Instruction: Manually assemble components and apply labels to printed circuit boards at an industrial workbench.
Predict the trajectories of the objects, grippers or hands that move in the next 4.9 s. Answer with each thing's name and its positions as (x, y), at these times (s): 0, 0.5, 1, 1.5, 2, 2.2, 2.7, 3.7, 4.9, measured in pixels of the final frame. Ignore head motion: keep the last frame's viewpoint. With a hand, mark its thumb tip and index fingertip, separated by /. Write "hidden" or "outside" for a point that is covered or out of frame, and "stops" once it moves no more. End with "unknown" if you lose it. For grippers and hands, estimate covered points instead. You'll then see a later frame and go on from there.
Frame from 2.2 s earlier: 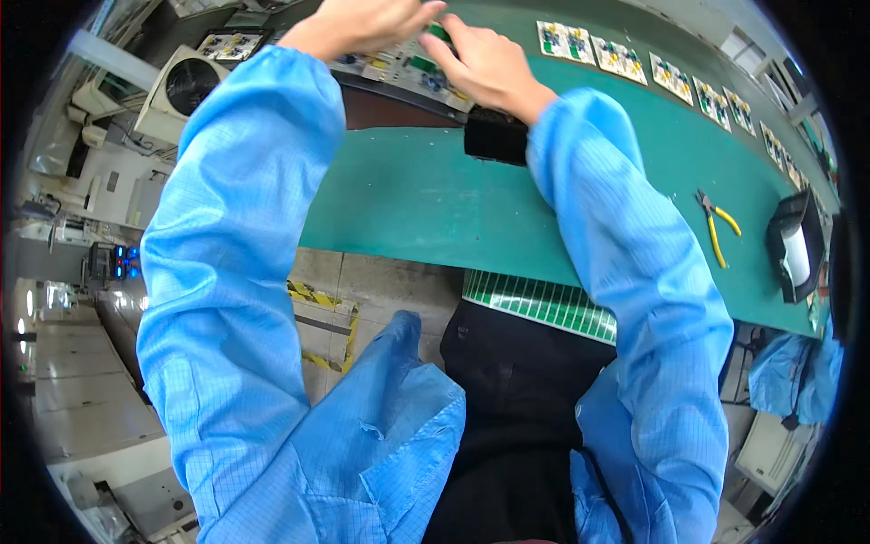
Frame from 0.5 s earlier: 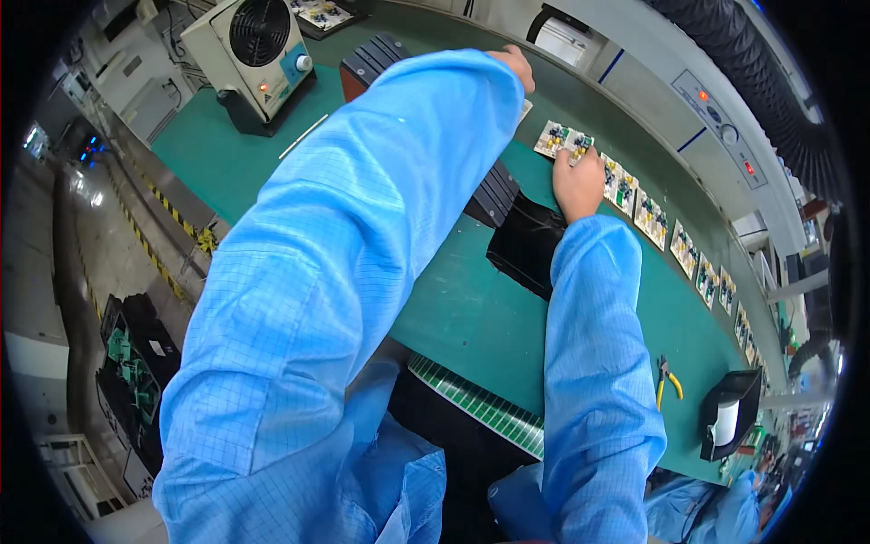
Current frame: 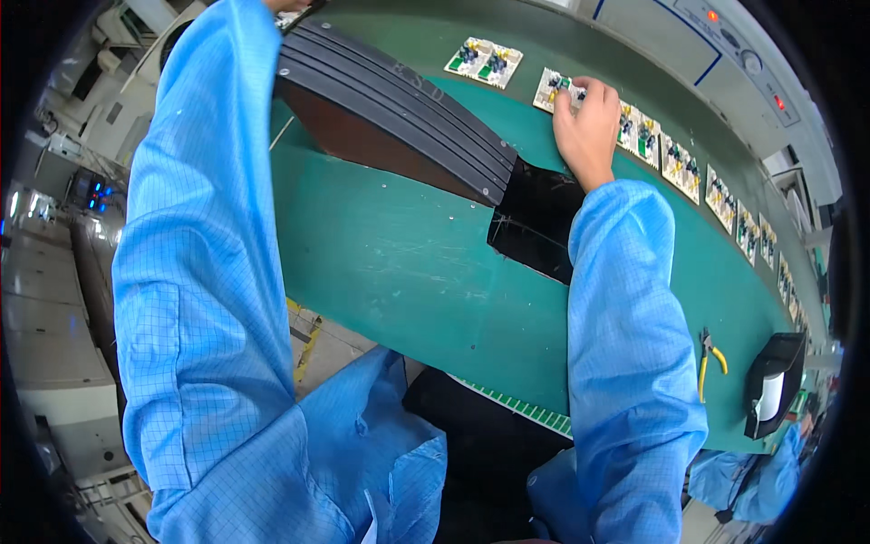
black board carrier fixture: (163, 29) (162, 28) (163, 34) (358, 13) (370, 4) outside (644, 98) (608, 334) (608, 334)
four-board circuit panel: (164, 21) (161, 22) (162, 29) (356, 10) outside hidden hidden (613, 335) (613, 335)
two-board circuit panel: (565, 95) (518, 71) (515, 70) (541, 83) (546, 83) (558, 80) (569, 100) stops
sheet of green labels: (517, 405) (517, 405) (517, 405) (517, 405) (517, 405) (517, 405) (517, 405) (562, 428) (582, 503)
left hand: outside (192, 32)/(181, 27) (192, 32)/(188, 33) (321, 25)/(309, 14) (324, 25)/(309, 14) outside (481, 34)/(526, 4) (515, 461)/(522, 463) (562, 508)/(571, 468)
right hand: (567, 94)/(582, 86) (515, 74)/(522, 61) (505, 74)/(513, 61) (525, 75)/(536, 65) (518, 74)/(525, 62) (519, 70)/(529, 62) (635, 148)/(640, 136) (584, 411)/(590, 401) (551, 492)/(586, 492)

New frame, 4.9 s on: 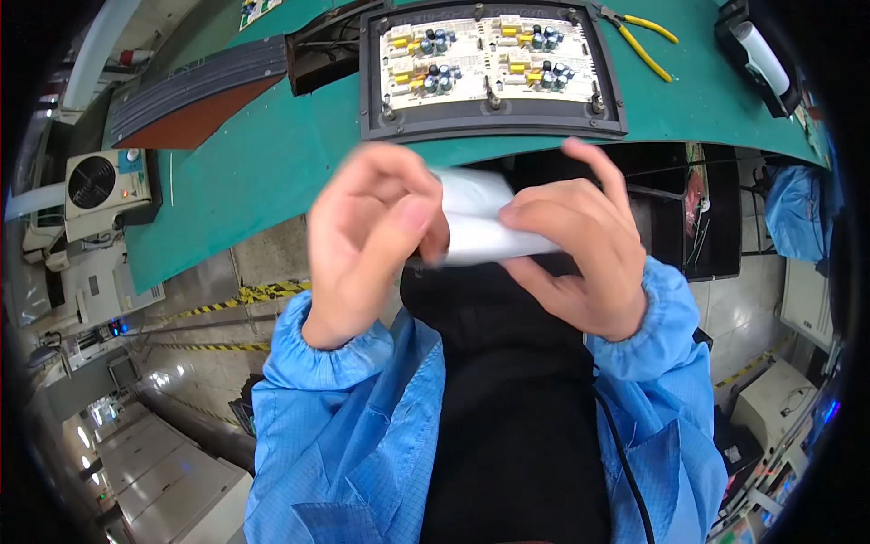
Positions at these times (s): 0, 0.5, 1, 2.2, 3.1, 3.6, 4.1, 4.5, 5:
sheet of green labels: (483, 218) (501, 225) (524, 216) (506, 207) (520, 289) (428, 265) stops
small green label: hidden hidden (546, 144) (647, 39) outside outside outside outside outside
small green label: hidden hidden hidden (615, 107) outside outside outside (571, 6) (561, 9)
small green label: hidden hidden hidden hidden (496, 11) (451, 27) (529, 36) (587, 50) (578, 57)
small green label: hidden hidden hidden hidden (509, 47) (464, 52) (460, 51) (468, 51) (468, 51)
left hand: (438, 229)/(426, 173) (518, 197)/(495, 177) (538, 184)/(466, 164) (529, 162)/(460, 161) (528, 266)/(495, 248) (521, 273)/(500, 252) stops
right hand: (507, 254)/(513, 214) (549, 220)/(574, 143) (563, 184)/(557, 138) (608, 159)/(659, 64) (528, 37)/outside (477, 43)/outside (475, 39)/outside (595, 24)/outside (593, 53)/outside

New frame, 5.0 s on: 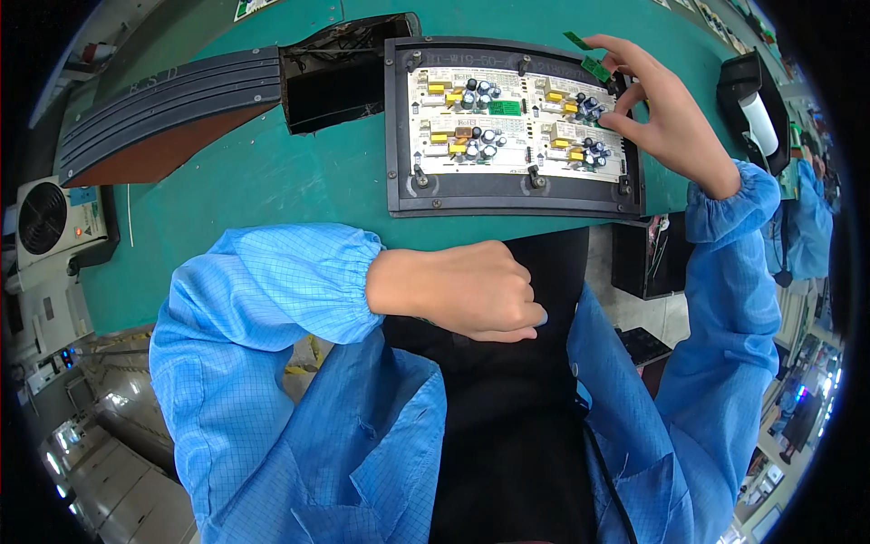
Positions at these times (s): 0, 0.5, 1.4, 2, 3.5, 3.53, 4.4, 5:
sheet of green labels: (428, 320) (426, 320) (429, 321) (431, 322) (549, 316) (549, 314) (499, 268) (484, 267)
small green label: (576, 39) (605, 73) (590, 95) (506, 155) (515, 161) stops
small green label: (595, 68) (626, 141) hidden hidden (621, 175) stops
left hand: (526, 337)/(505, 315) (524, 334)/(503, 313) (525, 335)/(507, 315) (528, 336)/(510, 313) (571, 325)/(600, 304) (571, 323)/(606, 294) (428, 305)/(434, 286) (406, 209)/(407, 163)
right hand: (614, 117)/(592, 43) (631, 127)/(622, 75) (620, 166)/(605, 98) (525, 153)/(543, 144) (581, 345)/(580, 309) (587, 339)/(590, 304) (608, 264)/(615, 234) (554, 202)/(561, 166)

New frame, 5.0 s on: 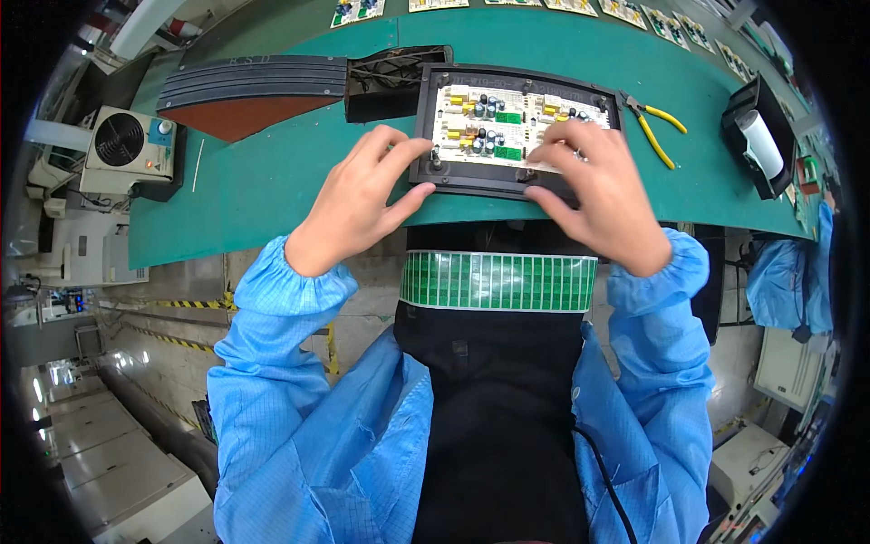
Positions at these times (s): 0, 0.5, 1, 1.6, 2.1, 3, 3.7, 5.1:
black board carrier fixture: (522, 132) (525, 142) (530, 140) (526, 140) (509, 162) stops
four-board circuit panel: (525, 126) (528, 137) (533, 138) (534, 138) (535, 130) (570, 33) (509, 109) (490, 136)
yellow-handled cutters: (648, 122) (648, 122) (648, 122) (648, 122) (648, 122) (648, 122) (648, 122) (470, 99)
small green label: (508, 118) (511, 123) (516, 125) (517, 129) (525, 124) hidden hidden hidden
left hand: (425, 188)/(428, 148) (432, 193)/(420, 171) (437, 85)/(449, 66) (433, 87)/(448, 72) (424, 65)/(438, 62) (418, 48)/(430, 46) (391, 36)/(448, 62) (400, 39)/(481, 77)
right hand: (547, 196)/(549, 162) (607, 211)/(636, 193) (620, 104)/(603, 78) (531, 80)/(533, 71) (570, 120)/(568, 93) (629, 59)/(612, 33) (622, 130)/(631, 81) (472, 114)/(486, 82)

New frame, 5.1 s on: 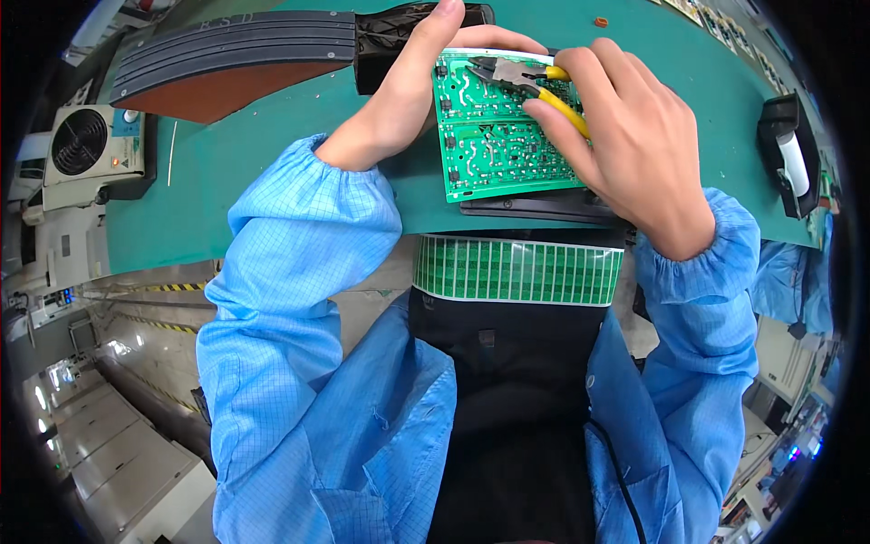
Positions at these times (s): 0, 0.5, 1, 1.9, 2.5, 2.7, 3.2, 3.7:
four-board circuit panel: (544, 125) (531, 111) (473, 90) (479, 91) (475, 98) stops
yellow-handled cutters: (534, 82) (506, 65) (453, 91) (564, 77) (553, 114) (552, 114) (553, 115) (558, 81)
left hand: outside/(542, 53) outside/(524, 38) outside/(440, 33) (357, 17)/(410, 27) (358, 16)/(397, 31) (362, 14)/(396, 31) (370, 10)/(402, 37) (372, 10)/(402, 54)
right hand: (539, 103)/(563, 66) (515, 82)/(549, 53) (472, 112)/(498, 75) (572, 95)/(599, 79) (567, 129)/(586, 102) (566, 130)/(587, 103) (568, 129)/(587, 105) (568, 94)/(591, 74)

